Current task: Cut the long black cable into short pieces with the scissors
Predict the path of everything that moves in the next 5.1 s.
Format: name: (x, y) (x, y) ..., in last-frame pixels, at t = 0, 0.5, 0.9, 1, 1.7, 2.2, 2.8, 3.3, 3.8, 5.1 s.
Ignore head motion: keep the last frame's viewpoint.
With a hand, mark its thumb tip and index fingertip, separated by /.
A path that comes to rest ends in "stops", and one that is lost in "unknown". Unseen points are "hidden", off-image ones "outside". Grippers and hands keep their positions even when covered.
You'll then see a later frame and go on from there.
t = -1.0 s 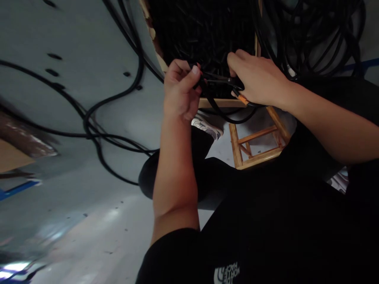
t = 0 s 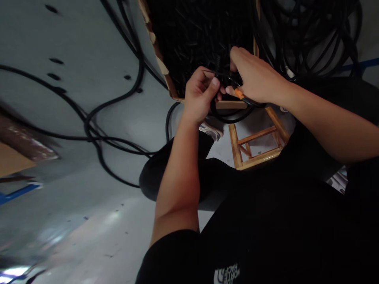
black scissors with orange-trimmed handle: (230, 82) (226, 79) (229, 78) (229, 76) (217, 55) (223, 77) (224, 82) (223, 75) (224, 71) (222, 76)
long black cable: (213, 103) (210, 95) (205, 91) (208, 91) (199, 88) (198, 87) (206, 93) (204, 90) (203, 88) (203, 92)
left hand: (217, 73)/(213, 82) (212, 75)/(206, 77) (196, 66)/(206, 81) (200, 68)/(204, 78) (185, 55)/(181, 66) (176, 49)/(178, 59) (199, 58)/(194, 72) (184, 51)/(187, 61) (204, 55)/(194, 70) (204, 62)/(196, 79)
right hand: (227, 90)/(237, 73) (227, 85)/(235, 73) (230, 89)/(236, 76) (233, 87)/(237, 73) (216, 63)/(219, 56) (226, 95)/(222, 78) (232, 96)/(226, 84) (230, 90)/(223, 79) (230, 83)/(226, 73) (228, 93)/(226, 81)

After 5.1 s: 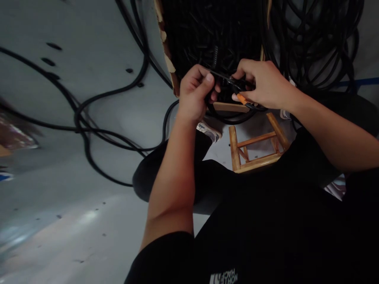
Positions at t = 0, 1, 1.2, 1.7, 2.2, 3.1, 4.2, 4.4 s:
black scissors with orange-trimmed handle: (231, 81) (230, 87) (231, 89) (237, 83) (236, 82) (230, 83) (234, 91) (234, 88)
long black cable: (210, 95) (211, 96) (217, 100) (212, 93) (217, 88) (207, 91) (218, 93) (218, 91)
left hand: (214, 66)/(205, 82) (211, 71)/(212, 89) (219, 76)/(221, 91) (205, 70)/(201, 69) (210, 61)/(212, 73) (207, 67)/(209, 82) (211, 68)/(205, 75) (207, 62)/(208, 73)
right hand: (235, 97)/(234, 86) (235, 102)/(232, 89) (236, 102)/(235, 89) (245, 96)/(237, 83) (240, 95)/(238, 85) (233, 97)/(233, 85) (238, 103)/(237, 93) (238, 100)/(238, 92)

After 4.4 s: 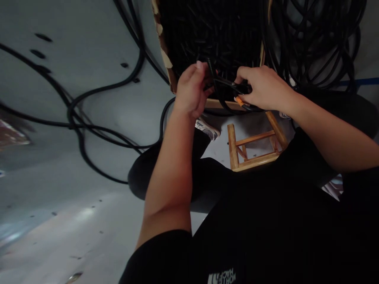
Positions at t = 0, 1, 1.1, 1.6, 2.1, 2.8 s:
black scissors with orange-trimmed handle: (233, 86) (230, 82) (228, 80) (229, 80) (229, 86) (229, 76)
long black cable: (216, 88) (210, 97) (207, 94) (213, 95) (207, 87) (210, 89)
left hand: (205, 58)/(206, 70) (203, 59)/(203, 74) (204, 62)/(200, 74) (217, 70)/(207, 75) (206, 68)/(206, 83) (207, 65)/(209, 78)
right hand: (237, 98)/(237, 90) (228, 95)/(235, 85) (229, 95)/(234, 84) (230, 94)/(234, 83) (236, 100)/(232, 86) (238, 94)/(234, 79)

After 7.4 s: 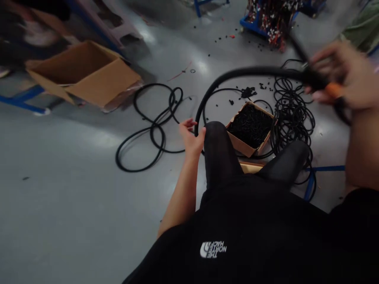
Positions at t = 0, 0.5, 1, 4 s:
black scissors with orange-trimmed handle: (317, 77) (253, 125) (229, 143) (259, 154)
long black cable: (237, 73) (212, 144) (199, 155) (247, 157)
left hand: (204, 129)/(191, 119) (192, 146)/(190, 149) (191, 162)/(187, 157) (247, 142)/(247, 145)

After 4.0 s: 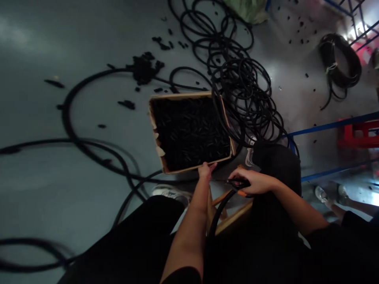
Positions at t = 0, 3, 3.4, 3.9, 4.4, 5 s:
black scissors with orange-trimmed handle: (233, 183) (228, 189) (230, 188) stops
long black cable: (220, 207) (221, 209) (219, 214) (222, 214) (227, 214) (225, 216)
cardboard box of cut cable pieces: (191, 132) (184, 134) (186, 133) (183, 124) (188, 129) (192, 137)
left hand: (206, 153)/(207, 154) (205, 153)/(205, 154) (204, 158)/(206, 160) (202, 159)/(205, 159) (207, 165)/(208, 164) (209, 167)/(207, 165)

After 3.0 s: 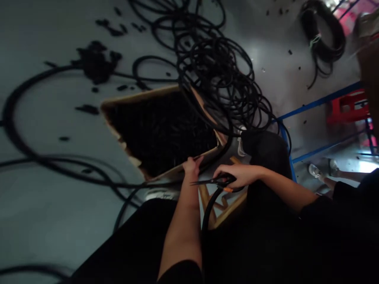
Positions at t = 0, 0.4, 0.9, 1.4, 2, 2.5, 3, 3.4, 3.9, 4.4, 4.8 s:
black scissors with orange-trimmed handle: (217, 181) (219, 180) (220, 183) (223, 181) (221, 181) (213, 169) (149, 178) (175, 140) (180, 146) (178, 149) (179, 150)
long black cable: (212, 202) (211, 206) (213, 206) (218, 205) (217, 207) (199, 194) (142, 189) (128, 149) (156, 148) (155, 151) (157, 153)
cardboard box of cut cable pieces: (163, 133) (165, 131) (160, 122) (166, 127) (173, 135) (161, 121) stops
left hand: (191, 149)/(192, 150) (193, 155)/(195, 156) (191, 156)/(194, 155) (197, 161)/(198, 160) (199, 162)/(198, 161) (202, 161)/(205, 164) (142, 198)/(145, 193) (124, 156)/(128, 151) (160, 151)/(155, 147) (161, 151)/(156, 147) (164, 151)/(160, 149)
right hand: (227, 189)/(215, 179) (230, 189)/(217, 179) (231, 189)/(217, 181) (233, 187)/(219, 180) (232, 188)/(219, 179) (220, 176)/(207, 167) (163, 188)/(148, 173) (176, 149)/(180, 136) (169, 156)/(182, 144) (167, 162)/(181, 149) (169, 161)/(183, 150)

